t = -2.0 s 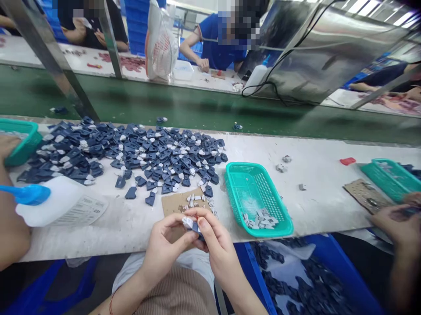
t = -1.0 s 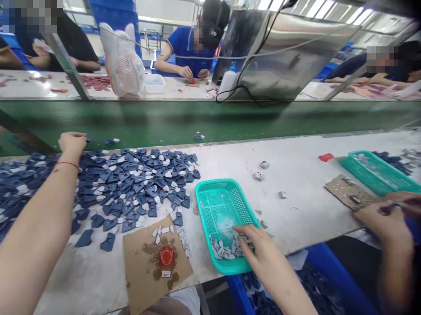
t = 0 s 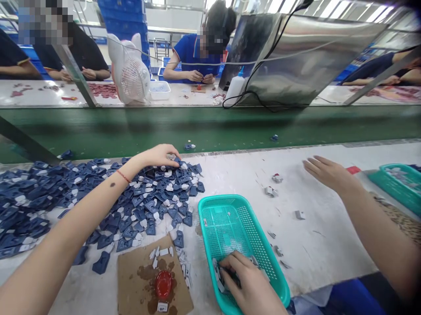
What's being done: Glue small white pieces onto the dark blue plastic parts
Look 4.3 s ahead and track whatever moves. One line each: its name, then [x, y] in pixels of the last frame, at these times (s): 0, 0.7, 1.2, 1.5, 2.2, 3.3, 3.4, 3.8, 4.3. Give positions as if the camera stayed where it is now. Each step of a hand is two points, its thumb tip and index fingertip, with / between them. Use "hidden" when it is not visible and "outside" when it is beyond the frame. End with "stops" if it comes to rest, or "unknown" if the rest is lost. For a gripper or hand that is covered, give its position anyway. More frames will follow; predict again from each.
dark blue plastic part with white tip: [189, 146] [182, 138] [118, 257] outside outside outside outside outside outside
small white piece: hidden hidden [211, 268] [155, 293] [150, 286] outside outside outside outside
left hand: [180, 166]/[180, 160] [182, 144]/[181, 139] [144, 228]/[144, 214] [119, 291]/[121, 276] [113, 310]/[116, 298] outside outside outside outside
right hand: [225, 264]/[219, 271] [227, 262]/[222, 268] [212, 269]/[211, 270] [158, 292]/[154, 297] [152, 286]/[152, 297] outside outside outside outside

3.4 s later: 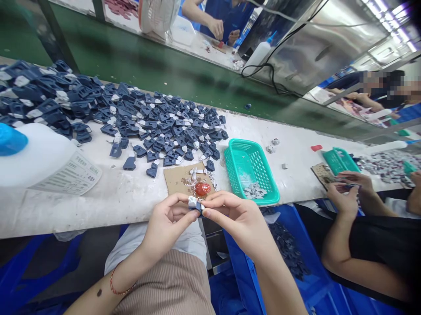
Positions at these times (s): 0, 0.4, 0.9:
dark blue plastic part with white tip: [196, 205] [199, 211] [216, 203]
left hand: [200, 212]/[194, 205] [202, 215]/[197, 210] [208, 211]/[207, 201]
right hand: [202, 210]/[201, 209] [211, 198]/[198, 201] [210, 192]/[196, 192]

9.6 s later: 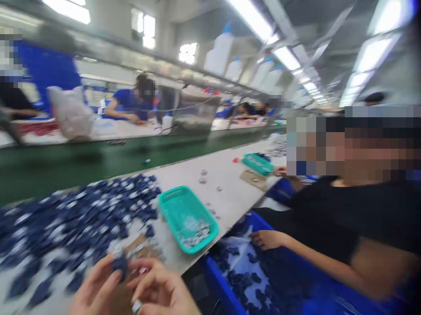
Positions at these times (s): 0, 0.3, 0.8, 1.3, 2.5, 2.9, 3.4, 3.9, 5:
dark blue plastic part with white tip: [119, 261] [81, 311] outside outside outside outside outside outside [108, 162]
small white piece: [137, 306] outside outside outside [134, 269] [113, 288] outside [88, 313] hidden
dark blue plastic part with white tip: [147, 162] [147, 162] [147, 162] [147, 162] [147, 162] [147, 162] [147, 162] [147, 162] [59, 170]
left hand: [116, 271]/[119, 264] [103, 305]/[103, 292] outside/[107, 306] outside outside/[103, 297] [97, 312]/[106, 290] outside/[103, 295] outside/[98, 293] [67, 167]/[60, 166]
right hand: outside outside outside outside [136, 267]/[135, 273] [113, 288]/[114, 287] outside [79, 300]/[87, 301] [112, 166]/[112, 163]

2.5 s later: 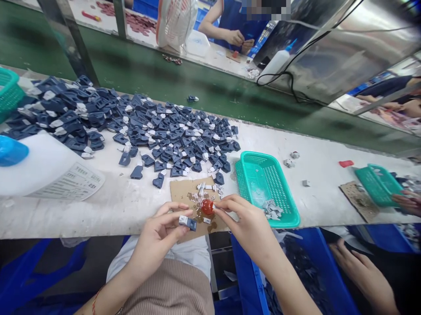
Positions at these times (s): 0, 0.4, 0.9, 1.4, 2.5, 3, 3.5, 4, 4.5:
dark blue plastic part with white tip: [188, 223] [191, 222] [187, 226] [185, 226] [208, 86] [224, 82] stops
small white piece: [214, 207] [213, 214] [198, 225] [197, 222] hidden hidden hidden hidden hidden
dark blue plastic part with white tip: [192, 98] [192, 98] [192, 98] [192, 98] [161, 79] [206, 80] [237, 176] [225, 203] [245, 224]
left hand: [188, 225]/[195, 213] [193, 221]/[201, 210] [192, 224]/[199, 213] [194, 222]/[202, 210] [164, 76]/[158, 72] [202, 94]/[198, 91] [211, 181]/[208, 173] [204, 200]/[197, 191] [215, 213]/[208, 207]
right hand: [218, 206]/[214, 210] [214, 215]/[213, 214] [199, 226]/[197, 225] [198, 209]/[192, 210] [201, 96]/[201, 92] [269, 139]/[259, 143] [246, 176]/[241, 173] [247, 175]/[240, 177] [258, 178]/[248, 177]

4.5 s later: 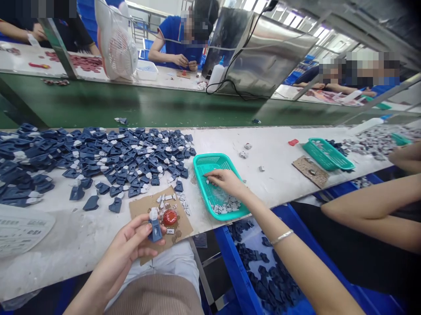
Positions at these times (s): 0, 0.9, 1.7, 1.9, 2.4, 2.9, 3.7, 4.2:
dark blue plastic part with white tip: [155, 226] [152, 229] [148, 231] [145, 233] [140, 237] [138, 234] [139, 227] [140, 232]
small white piece: hidden hidden [213, 188] [212, 189] [175, 213] [167, 215] [155, 222] [155, 228]
left hand: [155, 221]/[157, 217] [152, 226]/[150, 222] [150, 228]/[151, 227] [147, 230]/[149, 226] [146, 236]/[144, 233] [144, 237]/[143, 231] [154, 226]/[150, 223] [154, 231]/[149, 227]
right hand: [210, 176]/[204, 178] [213, 194]/[209, 193] [215, 189]/[213, 189] [214, 188]/[213, 189] [179, 212]/[180, 214] [170, 215]/[170, 218] [153, 224]/[157, 222] [155, 229]/[157, 230]

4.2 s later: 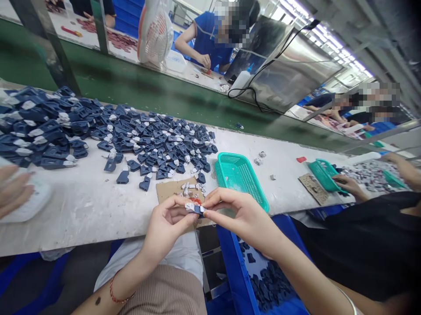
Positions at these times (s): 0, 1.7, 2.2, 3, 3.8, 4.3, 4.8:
dark blue plastic part with white tip: [195, 209] hidden [216, 264] [189, 106] [189, 105] [189, 105] hidden
small white piece: [202, 209] hidden [209, 256] hidden hidden hidden hidden
dark blue plastic part with white tip: [239, 126] [239, 126] [239, 126] [239, 126] [213, 115] [230, 101] [203, 179]

